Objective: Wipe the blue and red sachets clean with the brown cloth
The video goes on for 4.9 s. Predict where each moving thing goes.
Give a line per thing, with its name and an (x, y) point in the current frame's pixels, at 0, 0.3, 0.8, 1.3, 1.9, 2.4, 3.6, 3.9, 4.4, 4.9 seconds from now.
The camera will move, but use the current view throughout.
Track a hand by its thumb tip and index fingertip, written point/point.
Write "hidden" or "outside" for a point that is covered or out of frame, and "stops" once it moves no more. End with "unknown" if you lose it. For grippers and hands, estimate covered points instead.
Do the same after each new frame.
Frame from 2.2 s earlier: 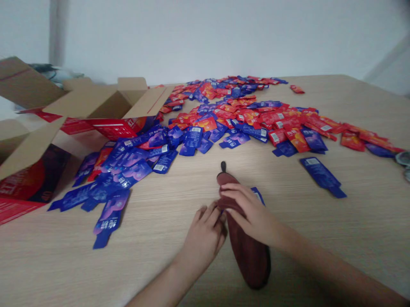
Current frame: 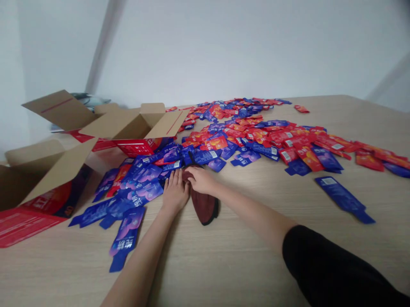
brown cloth: (204, 198) (211, 197) (301, 217) (324, 255) (275, 250) (327, 270) (318, 238) (277, 252) (306, 254) (282, 250)
blue sachet: (204, 157) (204, 157) (219, 158) (272, 208) (278, 211) (259, 219) (267, 225) (249, 225) (262, 224) (265, 221)
blue sachet: hidden hidden hidden (238, 192) (236, 193) (241, 192) (237, 171) stops
blue sachet: hidden hidden hidden (249, 180) (250, 182) (249, 179) (240, 161) stops
left hand: (187, 181)/(181, 170) (188, 180)/(184, 166) (213, 159)/(212, 153) (278, 229)/(269, 207) (259, 261)/(259, 237) (246, 193)/(249, 181) (250, 248)/(257, 228) (248, 249)/(253, 229) (242, 246)/(252, 229) (249, 250)/(251, 232)
right hand: (182, 182)/(182, 172) (201, 172)/(196, 166) (287, 185)/(278, 176) (303, 212)/(293, 201) (258, 229)/(247, 216) (305, 239)/(289, 220) (305, 206)/(301, 190) (259, 231)/(255, 209) (290, 226)/(277, 208) (253, 232)/(248, 216)

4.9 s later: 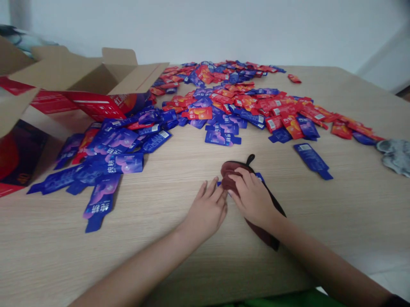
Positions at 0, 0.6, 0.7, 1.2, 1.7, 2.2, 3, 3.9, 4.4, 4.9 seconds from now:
brown cloth: (253, 203) (267, 198) (251, 197) (280, 202) (255, 201) (286, 204) (289, 206) (287, 202) (278, 205) (287, 206)
left hand: (225, 205)/(228, 192) (225, 205)/(230, 188) (224, 205)/(227, 190) (223, 203)/(229, 188) (223, 204)/(227, 190) (221, 205)/(228, 188) (219, 204)/(229, 189) (223, 205)/(230, 188) (225, 206)/(231, 188) (242, 188)/(235, 174)
right hand: (230, 190)/(227, 178) (251, 174)/(246, 161) (232, 183)/(226, 171) (258, 182)/(253, 171) (232, 189)/(224, 178) (267, 181)/(260, 175) (267, 185)/(260, 177) (262, 180)/(254, 174) (256, 189)/(246, 181) (269, 179)/(264, 170)

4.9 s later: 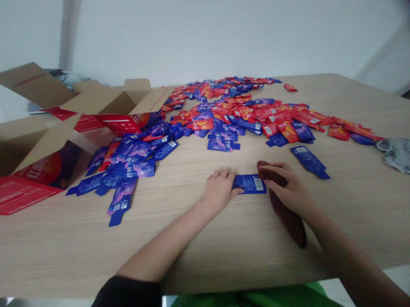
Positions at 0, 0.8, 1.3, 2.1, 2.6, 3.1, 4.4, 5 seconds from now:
brown cloth: (283, 203) (279, 207) (257, 186) (254, 189) (277, 188) (279, 193) (274, 188) (277, 192)
blue sachet: (247, 183) (241, 178) (236, 181) (232, 181) (239, 179) stops
left hand: (242, 189)/(235, 176) (230, 193)/(238, 194) (227, 201)/(228, 186) (226, 197)/(227, 188) stops
right hand: (265, 179)/(260, 171) (263, 187)/(258, 175) (243, 175)/(236, 162) (238, 182)/(231, 171) (260, 176)/(252, 168) (260, 180)/(252, 175) (255, 185)/(245, 179) (258, 179)/(250, 174)

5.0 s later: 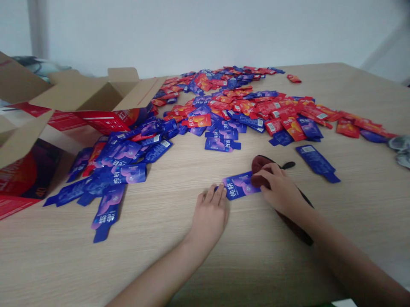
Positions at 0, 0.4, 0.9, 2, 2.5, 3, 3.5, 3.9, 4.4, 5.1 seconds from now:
brown cloth: (283, 199) (266, 194) (258, 190) (288, 197) (211, 171) (261, 193) (299, 208) (301, 210) (258, 193) (260, 196)
blue sachet: (242, 185) (234, 187) (236, 187) (240, 186) (154, 172) (146, 167) stops
blue sachet: (220, 144) (220, 144) (220, 144) (220, 144) (220, 144) (220, 144) (221, 176) (232, 190) stops
left hand: (224, 205)/(225, 191) (224, 204)/(225, 190) (225, 204)/(225, 192) (228, 208)/(229, 190) (181, 178)/(163, 167) (197, 162)/(197, 147) (240, 196)/(223, 180) (213, 193)/(222, 182) (224, 213)/(223, 198) (223, 216)/(225, 199)
right hand: (262, 184)/(252, 178) (243, 196)/(233, 190) (243, 185)/(235, 172) (259, 181)/(255, 172) (191, 168)/(186, 162) (242, 182)/(233, 174) (272, 193)/(265, 183) (272, 194)/(265, 184) (243, 184)/(237, 169) (241, 185)/(234, 178)

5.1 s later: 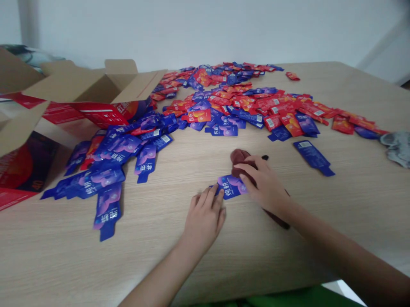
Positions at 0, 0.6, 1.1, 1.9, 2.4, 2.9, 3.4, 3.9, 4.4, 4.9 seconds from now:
brown cloth: (259, 188) (272, 191) (282, 201) (290, 211) (284, 210) (265, 207) (259, 194) (265, 200) (273, 205) (294, 211)
blue sachet: (231, 185) (237, 186) (237, 186) (235, 184) (234, 184) (226, 193) (226, 193) (230, 185) (233, 181) (235, 180)
left hand: (223, 208)/(224, 191) (225, 210)/(225, 193) (225, 210)/(225, 192) (222, 207)/(224, 191) (220, 207)/(224, 191) (220, 206)/(223, 193) (223, 206)/(223, 192) (222, 205)/(223, 192) (222, 204)/(224, 192) (229, 186)/(218, 179)
right hand: (241, 178)/(233, 171) (251, 176)/(245, 174) (258, 181)/(253, 176) (256, 186)/(252, 181) (257, 192)/(246, 184) (238, 195)/(225, 185) (233, 190)/(220, 181) (245, 187)/(233, 178) (251, 196)/(238, 186) (265, 189)/(256, 180)

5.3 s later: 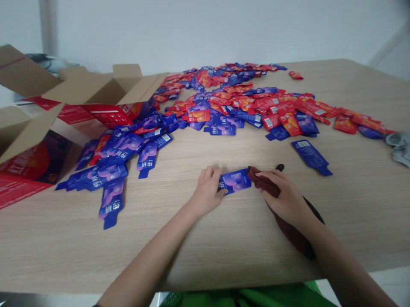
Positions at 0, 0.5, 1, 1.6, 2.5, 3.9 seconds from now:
brown cloth: (290, 211) (294, 210) (252, 197) (260, 204) (288, 204) (208, 174)
blue sachet: (234, 181) (236, 189) (222, 202) (239, 184) (229, 187) (162, 155)
left hand: (224, 189)/(222, 180) (221, 201)/(227, 196) (217, 215)/(216, 201) (217, 213)/(217, 202) (215, 213)/(218, 197) (172, 161)/(161, 150)
right hand: (263, 189)/(255, 177) (275, 184)/(269, 173) (224, 199)/(216, 187) (234, 206)/(220, 197) (259, 193)/(248, 192) (184, 165)/(179, 159)

